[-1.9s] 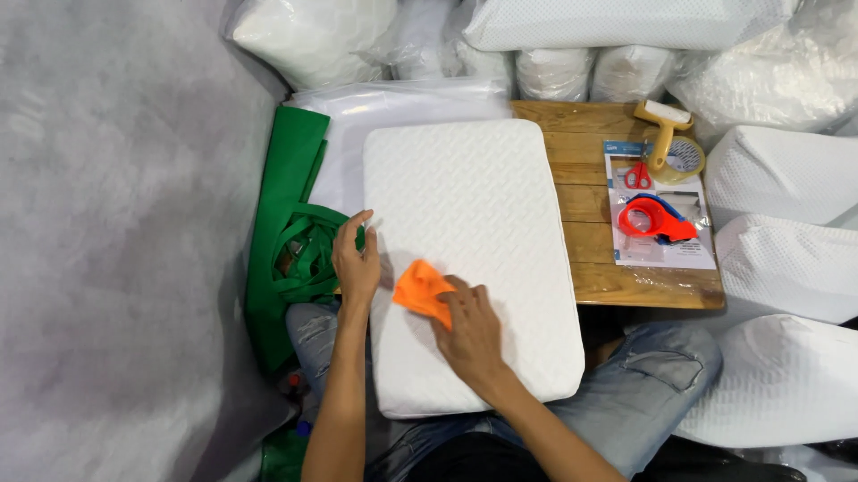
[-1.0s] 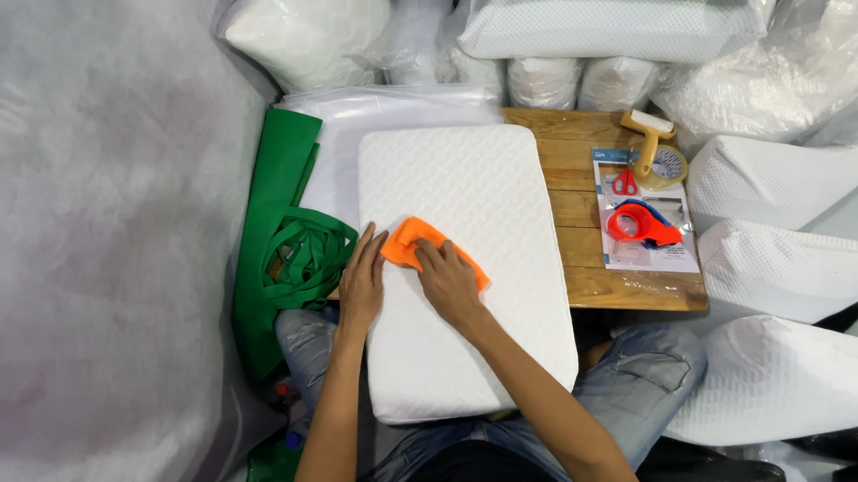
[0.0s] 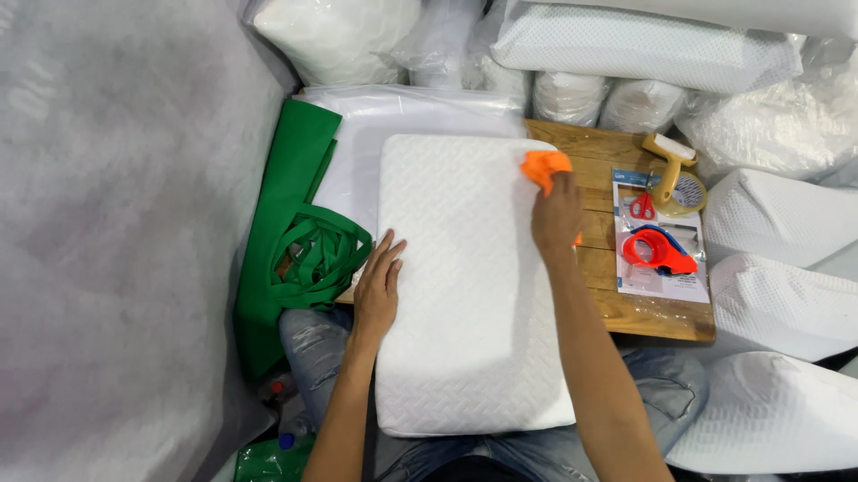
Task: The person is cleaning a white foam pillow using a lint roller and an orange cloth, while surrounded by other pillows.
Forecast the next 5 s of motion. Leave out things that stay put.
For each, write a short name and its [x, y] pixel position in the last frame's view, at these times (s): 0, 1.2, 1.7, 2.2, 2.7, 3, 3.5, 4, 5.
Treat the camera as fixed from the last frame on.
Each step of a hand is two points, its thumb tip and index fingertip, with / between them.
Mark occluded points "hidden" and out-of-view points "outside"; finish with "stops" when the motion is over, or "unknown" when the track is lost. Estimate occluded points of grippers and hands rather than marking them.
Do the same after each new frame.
white contoured foam pillow: [476, 281] [478, 283] [475, 278] [468, 284] [447, 242] [444, 271] stops
orange cloth: [547, 171] [574, 187] [610, 403] [559, 279] [476, 374] [457, 414] [597, 258] [606, 225] [602, 390]
left hand: [398, 262]/[408, 242] [520, 267]/[518, 238] [513, 263]/[513, 232] [396, 232]/[372, 247] [447, 142]/[430, 141] [475, 186]/[482, 183] [507, 234]/[511, 214] [515, 235]/[515, 215] [541, 248]/[519, 214]
right hand: [546, 190]/[554, 179] [568, 210]/[576, 187] [626, 413]/[599, 389] [565, 272]/[560, 274] [494, 367]/[489, 355] [469, 398]/[475, 400] [599, 287]/[607, 275] [603, 248]/[609, 238] [620, 394]/[598, 372]

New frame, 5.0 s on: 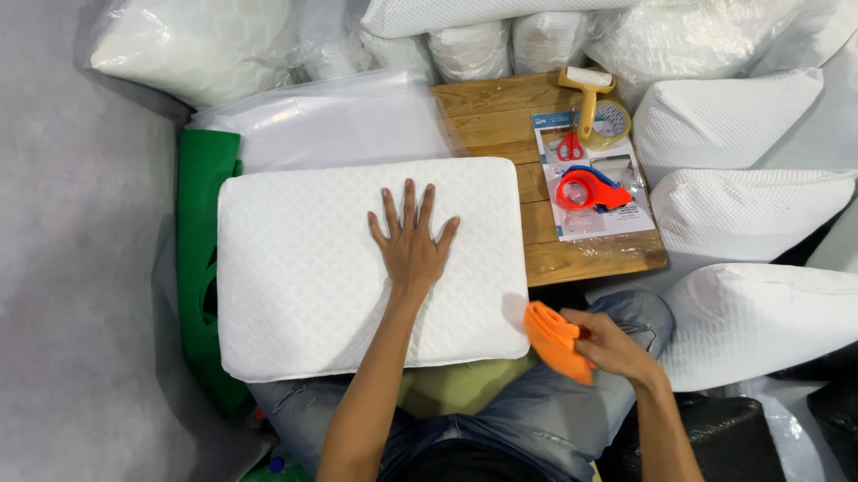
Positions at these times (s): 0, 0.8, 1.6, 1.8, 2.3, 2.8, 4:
white contoured foam pillow: [373, 268] [385, 266] [398, 218] [393, 228] [392, 220] stops
orange cloth: [556, 341] [516, 276] [563, 263] [571, 265] [402, 270] [462, 164] [388, 126]
left hand: [456, 219]/[429, 188] [248, 251]/[231, 253] [266, 293]/[242, 280] [274, 294]/[243, 282] [338, 254]/[334, 237] [337, 251]/[334, 237] [313, 206]/[297, 183]
right hand: [574, 341]/[550, 325] [487, 266]/[509, 240] [553, 232]/[559, 225] [553, 249]/[579, 235] [393, 291]/[378, 278] [477, 189]/[472, 178] [416, 142]/[394, 125]

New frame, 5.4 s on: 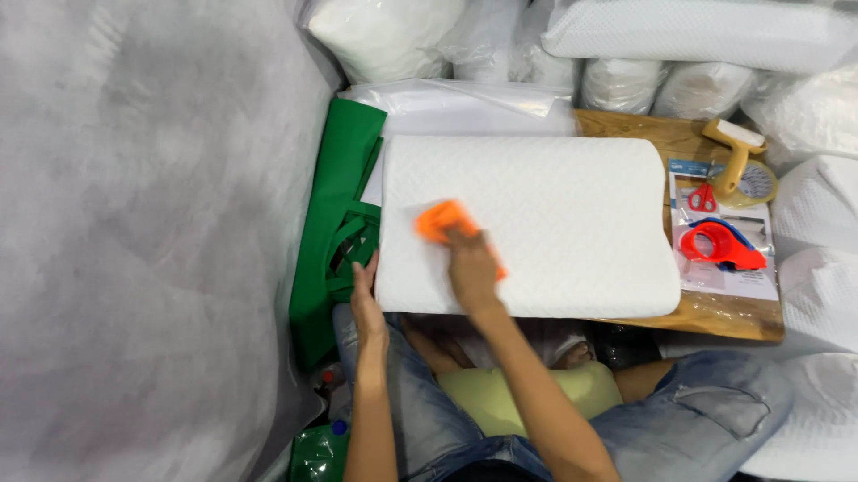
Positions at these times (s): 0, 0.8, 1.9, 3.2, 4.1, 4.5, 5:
orange cloth: [449, 228] [381, 312] [641, 135] stops
yellow-handled lint roller: [735, 150] [735, 150] [735, 150] [671, 136] [497, 131] [681, 145] [481, 164]
left hand: [359, 262]/[380, 250] [346, 269]/[374, 281] [517, 225]/[518, 224] [431, 210]/[382, 198] [420, 214]/[379, 202] [419, 213]/[381, 203] [380, 225]/[382, 208]
right hand: [454, 246]/[447, 233] [418, 321]/[397, 307] [674, 162]/[685, 155] [701, 135]/[708, 126] [517, 129]/[516, 114] [716, 148]/[717, 126] [506, 171]/[501, 150]

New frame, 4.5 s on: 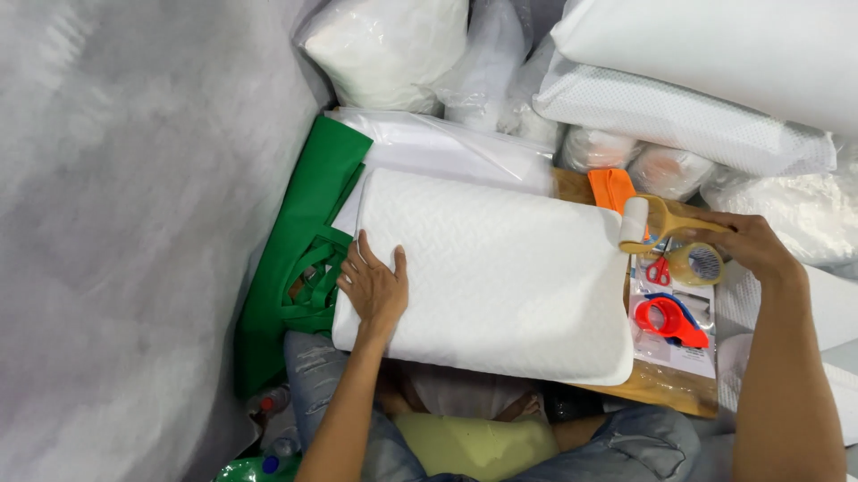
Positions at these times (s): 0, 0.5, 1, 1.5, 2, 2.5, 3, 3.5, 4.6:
yellow-handled lint roller: [656, 225] [466, 209] [578, 240] [621, 289] [429, 248] [641, 301] [557, 305] [491, 286] [422, 341]
left hand: [398, 248]/[360, 231] [356, 255]/[360, 237] stops
right hand: [686, 235]/[688, 212] [490, 221]/[487, 199] [605, 256]/[603, 229] [651, 306]/[649, 280] [450, 265]/[444, 239] [674, 318]/[668, 292] [589, 322]/[582, 297] [515, 301]/[508, 276] [452, 347]/[435, 324]

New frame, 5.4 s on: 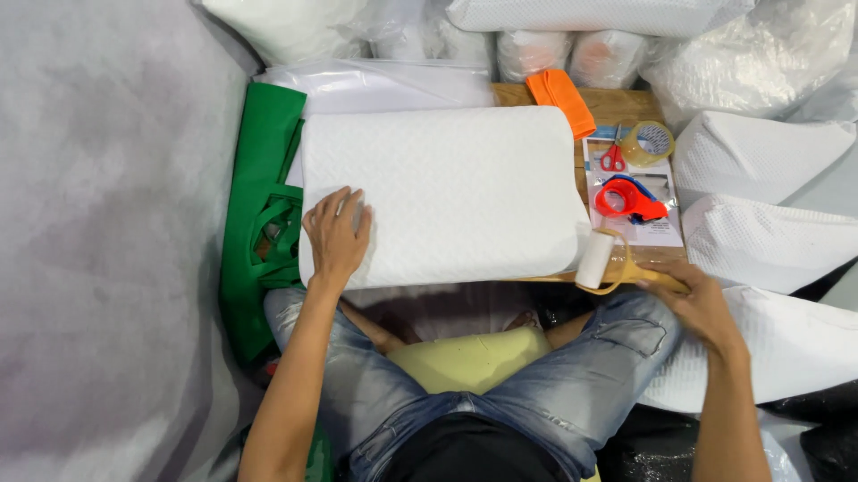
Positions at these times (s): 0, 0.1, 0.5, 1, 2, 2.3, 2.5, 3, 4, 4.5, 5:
white contoured foam pillow: [441, 197] [441, 197] [441, 197] [441, 197] [437, 211] [449, 207] [461, 208] [464, 200] stops
yellow-handled lint roller: [614, 265] [579, 267] [421, 277] [624, 268] [625, 205] [568, 90] [524, 121] [559, 165] [550, 218] [519, 236] [485, 292]
left hand: [367, 208]/[362, 194] [378, 214]/[369, 198] [377, 215]/[371, 198] [376, 216]/[371, 197] [299, 217]/[299, 220] [376, 312]/[378, 316] [415, 327]/[410, 358] [489, 192]/[496, 176] [488, 191]/[495, 174] [430, 153]/[441, 141] [408, 161]/[417, 143]
right hand: [637, 285]/[638, 266] [603, 288]/[605, 268] [451, 298]/[447, 282] [639, 299]/[648, 282] [587, 207]/[608, 209] [563, 114]/[568, 94] [525, 139]/[551, 161] [571, 188]/[575, 182] [549, 242]/[556, 232] [514, 263]/[526, 246] [478, 324]/[489, 305]

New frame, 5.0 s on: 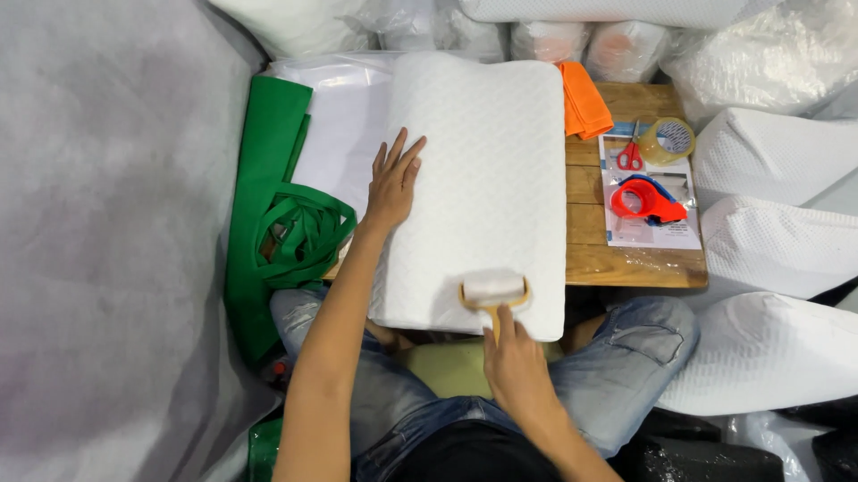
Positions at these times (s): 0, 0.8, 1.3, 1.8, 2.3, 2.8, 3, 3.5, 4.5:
white contoured foam pillow: [472, 195] [472, 195] [472, 195] [472, 195] [472, 195] [472, 195] [472, 204] [485, 200] [482, 181]
yellow-handled lint roller: [495, 297] [457, 278] [434, 193] [393, 329] [370, 194] [483, 239] [641, 167] [590, 151] [648, 158]
left hand: [415, 160]/[424, 141] [415, 158]/[423, 140] [363, 195]/[370, 181] [321, 221]/[329, 211] [287, 255]/[291, 242] [346, 224]/[346, 215] [387, 176]/[371, 183] [418, 192]/[389, 180] [415, 184]/[389, 186]
right hand: [487, 331]/[499, 311] [447, 314]/[460, 296] [434, 220]/[446, 202] [401, 367]/[400, 333] [376, 227]/[370, 203] [509, 272]/[515, 257] [607, 193]/[614, 211] [553, 195]/[572, 186] [587, 165]/[612, 191]

